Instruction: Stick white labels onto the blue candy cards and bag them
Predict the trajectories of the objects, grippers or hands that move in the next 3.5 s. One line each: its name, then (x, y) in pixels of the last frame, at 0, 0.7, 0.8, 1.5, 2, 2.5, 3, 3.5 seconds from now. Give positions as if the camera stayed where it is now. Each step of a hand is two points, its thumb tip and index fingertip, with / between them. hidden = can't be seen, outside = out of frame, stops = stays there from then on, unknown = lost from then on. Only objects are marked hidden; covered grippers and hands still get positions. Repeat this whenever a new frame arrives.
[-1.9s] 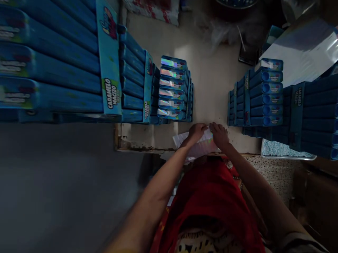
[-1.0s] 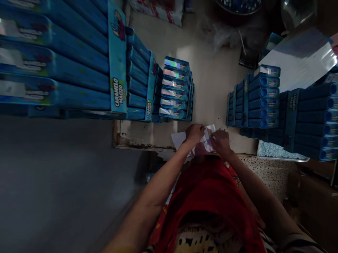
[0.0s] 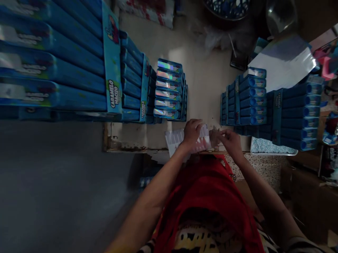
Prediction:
shiny label strip: (220, 134) (228, 128) (233, 124) (250, 84) (250, 84) (252, 85) (249, 81) (249, 81)
shiny label strip: hidden (239, 143) (245, 136) (258, 99) (258, 98) (260, 96) (263, 94) (257, 94)
left hand: (203, 123)/(204, 123) (224, 129)/(220, 129) (230, 124)/(225, 125) (243, 84)/(240, 86) (244, 83)/(241, 85) (250, 85)/(242, 87) (253, 85)/(250, 92) (252, 96)/(244, 100)
right hand: (217, 134)/(217, 137) (232, 127)/(235, 131) (242, 118)/(243, 122) (262, 84)/(261, 85) (260, 84)/(259, 87) (257, 86)/(260, 87) (269, 68)/(272, 74) (265, 90)/(270, 83)

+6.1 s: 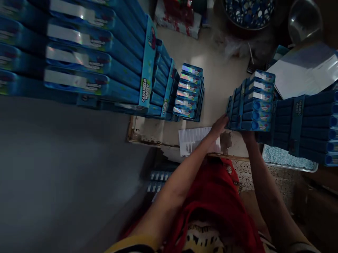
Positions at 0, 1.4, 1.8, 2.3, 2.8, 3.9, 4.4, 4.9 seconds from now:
white label sheet: (199, 141) (197, 144) (202, 147) (197, 166) (210, 163) (220, 155) (219, 153) (213, 147)
left hand: (223, 123)/(224, 120) (187, 151)/(186, 143) (190, 151)/(188, 145) (199, 148)/(201, 148) (201, 142)/(197, 143) (206, 137)/(205, 138) unknown

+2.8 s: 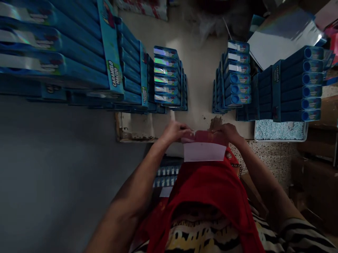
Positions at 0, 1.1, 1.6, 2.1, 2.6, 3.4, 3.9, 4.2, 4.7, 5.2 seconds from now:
white label sheet: (204, 146) (214, 138) (213, 137) (205, 131) (207, 131) stops
shiny label strip: hidden hidden hidden (202, 125) (219, 113) (233, 77) (234, 80) (236, 78) stops
shiny label strip: hidden hidden hidden (206, 137) (234, 128) (241, 93) (245, 93) (250, 91) (240, 88) (236, 87)
left hand: (192, 128)/(189, 130) (197, 124)/(197, 124) unknown
right hand: (216, 132)/(217, 134) (208, 128)/(206, 121) (200, 132)/(193, 127) (205, 129)/(208, 131) (224, 113)/(229, 119) (241, 78)/(243, 83) (239, 82)/(250, 81) (247, 73)/(255, 78) (247, 72)/(252, 80) (242, 88)/(253, 82)

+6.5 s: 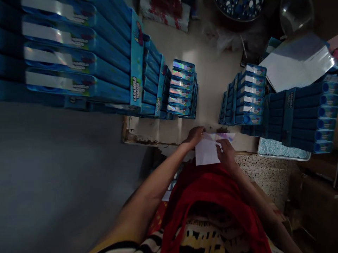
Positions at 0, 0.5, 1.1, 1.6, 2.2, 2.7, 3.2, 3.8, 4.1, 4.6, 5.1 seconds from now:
white label sheet: (212, 148) (217, 148) (214, 150) (214, 148) (216, 146) (216, 146) (216, 146) (213, 140) (215, 144) (197, 157) (188, 170)
shiny label strip: hidden hidden hidden (208, 142) (225, 147) (241, 133) (247, 120) stops
left hand: (203, 137)/(205, 132) (204, 134)/(206, 134) (203, 135)/(205, 135) (200, 132)/(202, 132) (213, 132)/(220, 137) (240, 130)/(231, 132) (246, 117)/(238, 120) (204, 128)/(198, 126) (205, 131)/(203, 130) (201, 143)/(200, 139) (200, 145)/(198, 142)
right hand: (219, 145)/(215, 141) (209, 135)/(206, 130) (208, 141)/(208, 135) (210, 142)/(209, 136) (230, 147)/(235, 138) (248, 130)/(261, 128) (253, 119)/(263, 115) (254, 135)/(254, 139) (213, 136)/(211, 136) (211, 137)/(207, 129) (204, 140)/(203, 139)

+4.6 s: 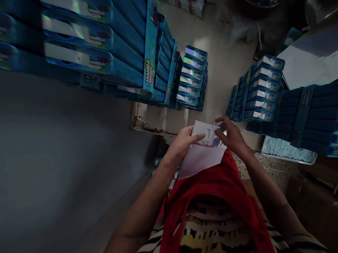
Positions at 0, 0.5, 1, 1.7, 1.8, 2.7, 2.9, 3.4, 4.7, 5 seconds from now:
white label sheet: (203, 149) (194, 159) (193, 161) (196, 155) (196, 155) (203, 150) (203, 150) (195, 152) (203, 138) (203, 138)
shiny label strip: hidden (210, 139) (212, 138) (214, 138) (214, 137) (212, 131) (212, 130) (210, 132) (222, 131) (228, 129)
right hand: (217, 131)/(215, 122) (212, 133)/(210, 132) (212, 135)/(212, 133) (220, 130)/(217, 132) (219, 130)/(217, 131) (214, 125)/(213, 126) (214, 125)/(213, 127) (216, 128)/(215, 127) (227, 131)/(228, 133) (233, 132)/(233, 132)

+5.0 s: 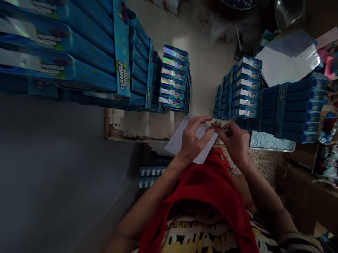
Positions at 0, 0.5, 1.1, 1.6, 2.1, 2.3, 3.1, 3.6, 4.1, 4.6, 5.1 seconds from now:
shiny label strip: (215, 129) (215, 128) (218, 128) (216, 128) (209, 132) (207, 129) (216, 137) (218, 138) (216, 138) (212, 135) (213, 137)
left hand: (210, 130)/(212, 122) (217, 128)/(213, 131) (220, 129)/(216, 130) (218, 129)/(215, 130) (210, 131)/(206, 134) (208, 129)/(203, 132) (216, 138)/(212, 141) (219, 141)/(215, 144) (218, 140)/(215, 142) (212, 136)/(207, 139) (214, 138)/(211, 141)
right hand: (221, 130)/(221, 130) (227, 130)/(227, 128) (219, 131)/(218, 129) (220, 130)/(217, 130) (223, 129)/(219, 127) (221, 126)/(218, 124) (220, 140)/(217, 139) (221, 139)/(218, 141) (219, 139)/(216, 142) (227, 129)/(224, 130) (218, 136)/(217, 137)

